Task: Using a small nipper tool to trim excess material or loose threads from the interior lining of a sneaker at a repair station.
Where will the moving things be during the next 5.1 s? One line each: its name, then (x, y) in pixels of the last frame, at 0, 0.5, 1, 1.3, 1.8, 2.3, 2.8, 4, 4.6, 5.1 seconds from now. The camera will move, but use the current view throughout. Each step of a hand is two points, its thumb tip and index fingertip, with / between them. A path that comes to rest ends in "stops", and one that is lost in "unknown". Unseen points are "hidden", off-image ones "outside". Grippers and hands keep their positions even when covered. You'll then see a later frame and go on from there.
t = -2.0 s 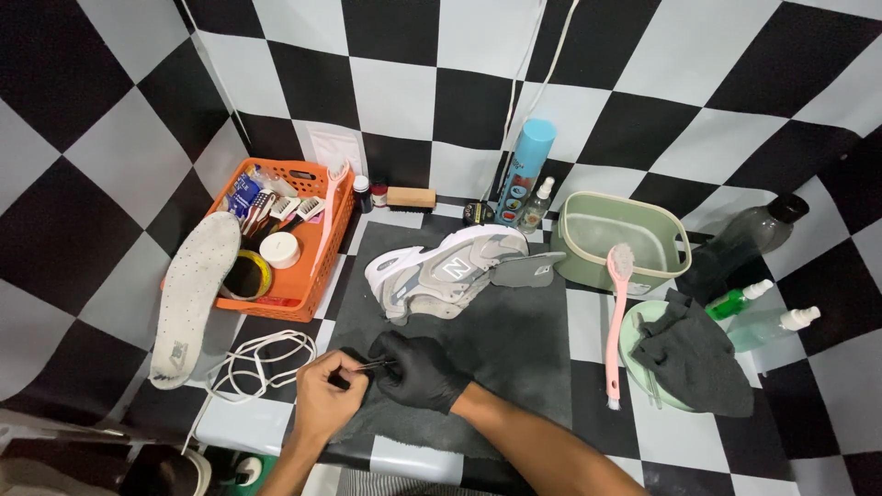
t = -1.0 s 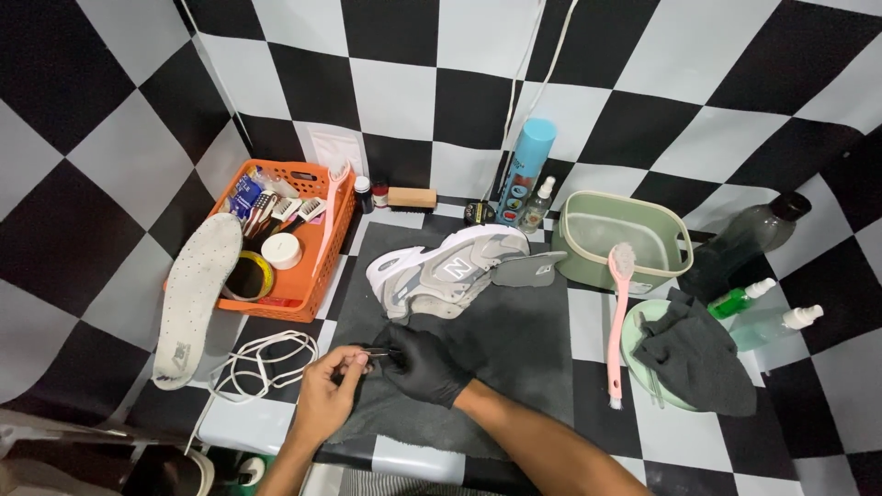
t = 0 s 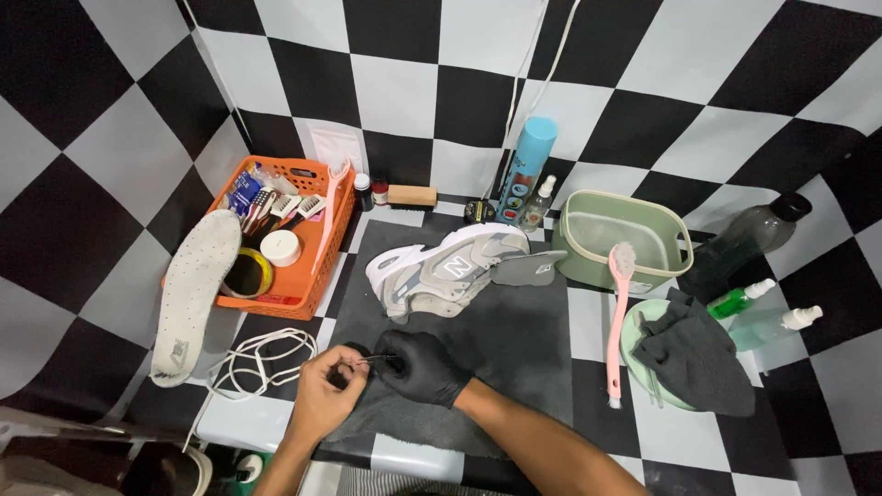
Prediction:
small black thread nippers: (380, 360) (379, 354) (382, 350) (382, 352) (377, 358) (381, 360) (382, 355) (388, 347) (447, 330) (462, 322)
left hand: (364, 367)/(364, 370) (363, 359)/(364, 368) (358, 353)/(368, 351) (361, 356)/(367, 361) (361, 359)/(362, 344) (359, 357)/(363, 346) (357, 357)/(363, 346) (349, 350)/(359, 343) (398, 227)/(403, 215) (390, 233)/(403, 231)
right hand: (378, 363)/(384, 364) (375, 362)/(388, 364) (378, 358)/(384, 358) (372, 360)/(387, 361) (373, 364)/(362, 357) (369, 367)/(357, 351) (375, 361)/(360, 342) (376, 344)/(372, 330) (437, 335)/(441, 319) (446, 330)/(451, 304)

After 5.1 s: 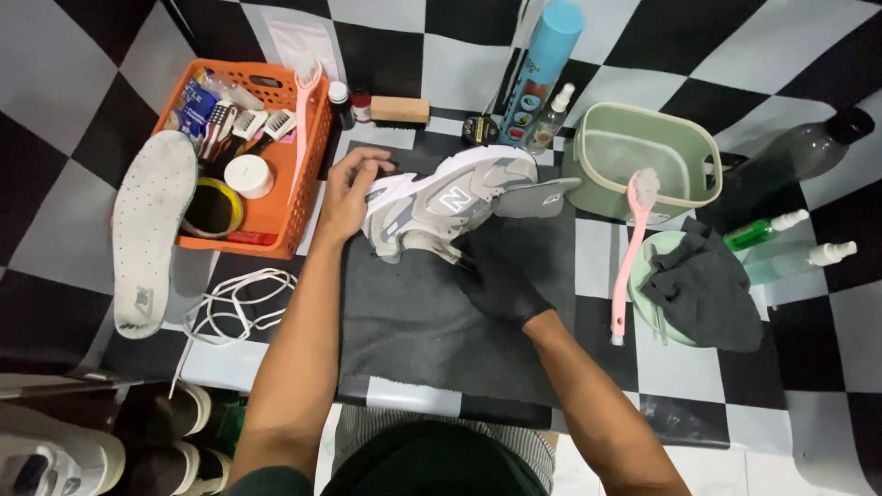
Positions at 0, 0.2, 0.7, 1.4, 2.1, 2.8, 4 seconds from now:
small black thread nippers: (459, 259) (445, 259) (429, 255) stops
gray and white New Balance sneaker: (452, 204) (451, 203) (449, 201) (449, 197) (444, 187) stops
right hand: (441, 268)/(446, 238) (441, 262)/(442, 243) (425, 256)/(419, 242) (416, 258)/(411, 245) (409, 257)/(404, 244) (403, 254)/(401, 241) (407, 246)/(403, 237)

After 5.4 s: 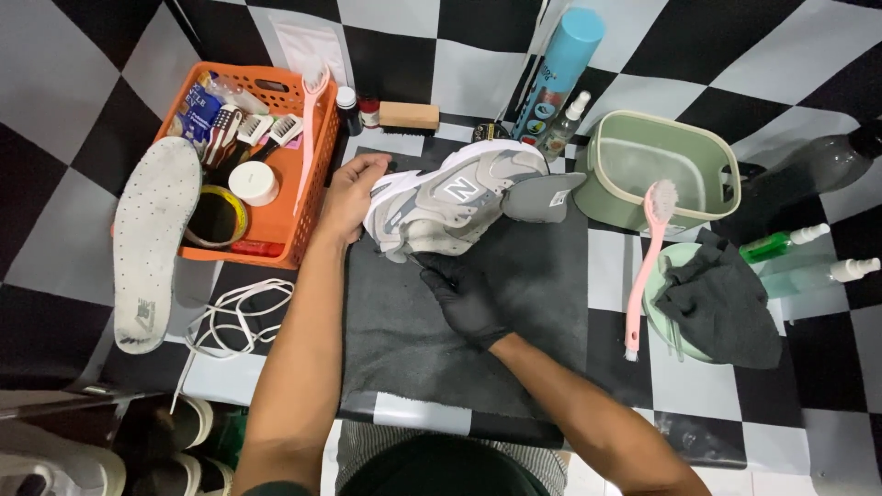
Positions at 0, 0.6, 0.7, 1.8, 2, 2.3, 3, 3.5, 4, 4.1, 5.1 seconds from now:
small black thread nippers: (433, 271) (435, 270) (435, 271) (430, 270) (435, 268) (449, 262) (436, 283) (432, 296) (434, 293) (432, 296) (429, 302)
left hand: (382, 160)/(389, 157) (383, 162)/(389, 158) (383, 161)/(388, 158) (389, 169)/(395, 162) (388, 168)/(393, 161) (385, 164)/(392, 160) (382, 164)/(388, 156) (387, 167)/(395, 160) (391, 176)/(401, 166) stops
right hand: (413, 260)/(412, 249) (415, 252)/(416, 247) (415, 259)/(416, 249) (416, 261)/(413, 248) (416, 260)/(412, 247) (443, 257)/(440, 243) (428, 282)/(414, 254) (443, 302)/(428, 278) (431, 301)/(428, 270) (433, 303)/(430, 282) (442, 309)/(425, 300)

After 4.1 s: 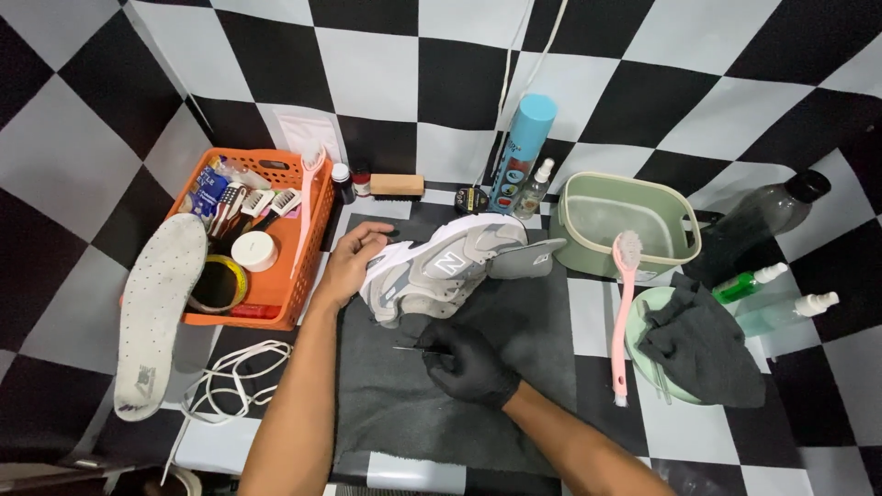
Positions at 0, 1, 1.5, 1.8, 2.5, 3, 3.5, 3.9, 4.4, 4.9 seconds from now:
small black thread nippers: (422, 350) (417, 355) (421, 355) (427, 348) (436, 332) (456, 301) (434, 316) (423, 313) (424, 315) (467, 296)
gray and white New Balance sneaker: (445, 267) (446, 267) (448, 268) (447, 267) (439, 246) (439, 253) (446, 267) (444, 267) (444, 268) (442, 259)
left hand: (380, 240)/(389, 229) (383, 240)/(394, 232) (385, 240)/(396, 233) (383, 240)/(391, 230) (370, 221)/(367, 217) (374, 224)/(371, 216) (385, 240)/(387, 225) (385, 241)/(388, 224) (386, 241)/(388, 224) (378, 231)/(377, 218)
right hand: (423, 357)/(419, 336) (430, 361)/(413, 353) (436, 356)/(427, 354) (436, 350)/(431, 341) (441, 344)/(437, 333) (452, 308)/(452, 294) (424, 314)/(425, 302) (419, 312)/(420, 302) (417, 312)/(416, 300) (459, 288)/(459, 276)

